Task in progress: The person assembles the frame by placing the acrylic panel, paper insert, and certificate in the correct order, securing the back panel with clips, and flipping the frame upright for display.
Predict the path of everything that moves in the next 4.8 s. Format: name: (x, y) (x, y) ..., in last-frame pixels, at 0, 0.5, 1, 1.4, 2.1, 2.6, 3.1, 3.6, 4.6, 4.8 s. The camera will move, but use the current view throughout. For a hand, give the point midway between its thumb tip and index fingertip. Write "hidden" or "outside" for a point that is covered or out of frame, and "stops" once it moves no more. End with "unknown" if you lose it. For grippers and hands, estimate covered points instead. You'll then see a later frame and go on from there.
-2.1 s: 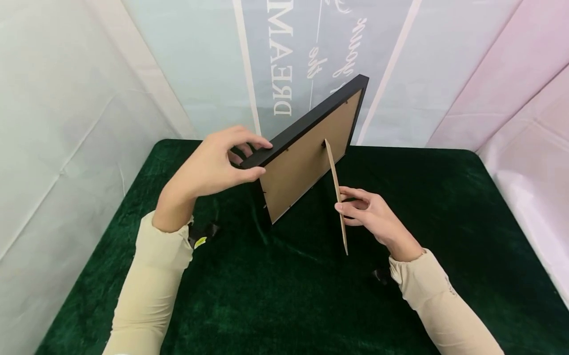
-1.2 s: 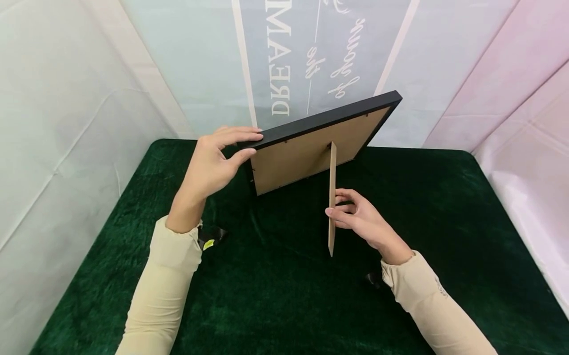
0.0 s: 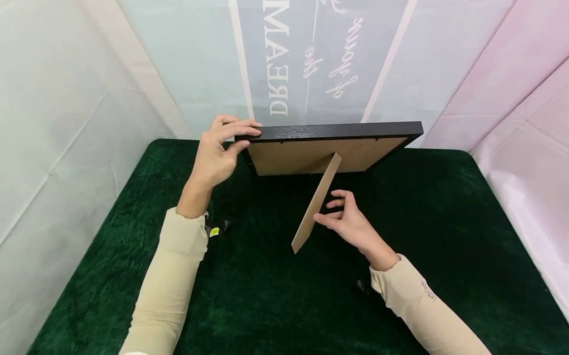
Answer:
left hand: (257, 135) (251, 134) (255, 139) (254, 134) (305, 207) (294, 201) (286, 192) (279, 185) (273, 184) (272, 182)
right hand: (331, 202) (394, 164) (403, 134) (407, 137) (407, 137) (411, 142) (406, 154) (396, 164) (384, 193) (372, 203)

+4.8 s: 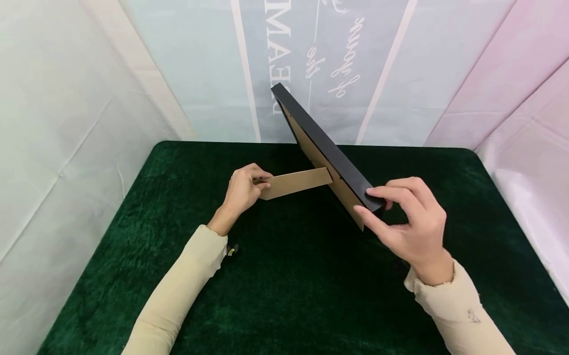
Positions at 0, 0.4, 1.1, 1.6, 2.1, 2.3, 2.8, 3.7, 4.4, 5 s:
black picture frame with certificate: (325, 160) (326, 161) (322, 159) (316, 163) (314, 163) (315, 163) (318, 159) (307, 166) (308, 167) (314, 165)
left hand: (275, 181) (275, 181) (274, 171) (272, 166) (273, 166) (280, 167) (319, 197) (280, 189) (259, 171) (247, 154)
right hand: (374, 200) (377, 207) (336, 213) (302, 213) (301, 211) (311, 209) (349, 175) (364, 162) (370, 159) (384, 159)

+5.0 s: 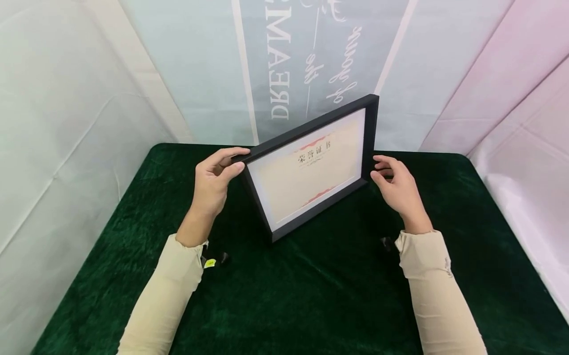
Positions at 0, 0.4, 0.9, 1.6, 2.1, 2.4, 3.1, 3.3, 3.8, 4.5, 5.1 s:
black picture frame with certificate: (312, 168) (314, 169) (313, 168) (316, 169) (317, 169) (319, 168) (326, 162) stops
left hand: (248, 156) (246, 153) (245, 165) (243, 161) (242, 151) (241, 143) (250, 121) stops
right hand: (380, 163) (380, 164) (376, 156) (382, 157) (389, 163) (392, 168) (399, 169) (399, 169) (398, 172) (398, 176) (398, 177)

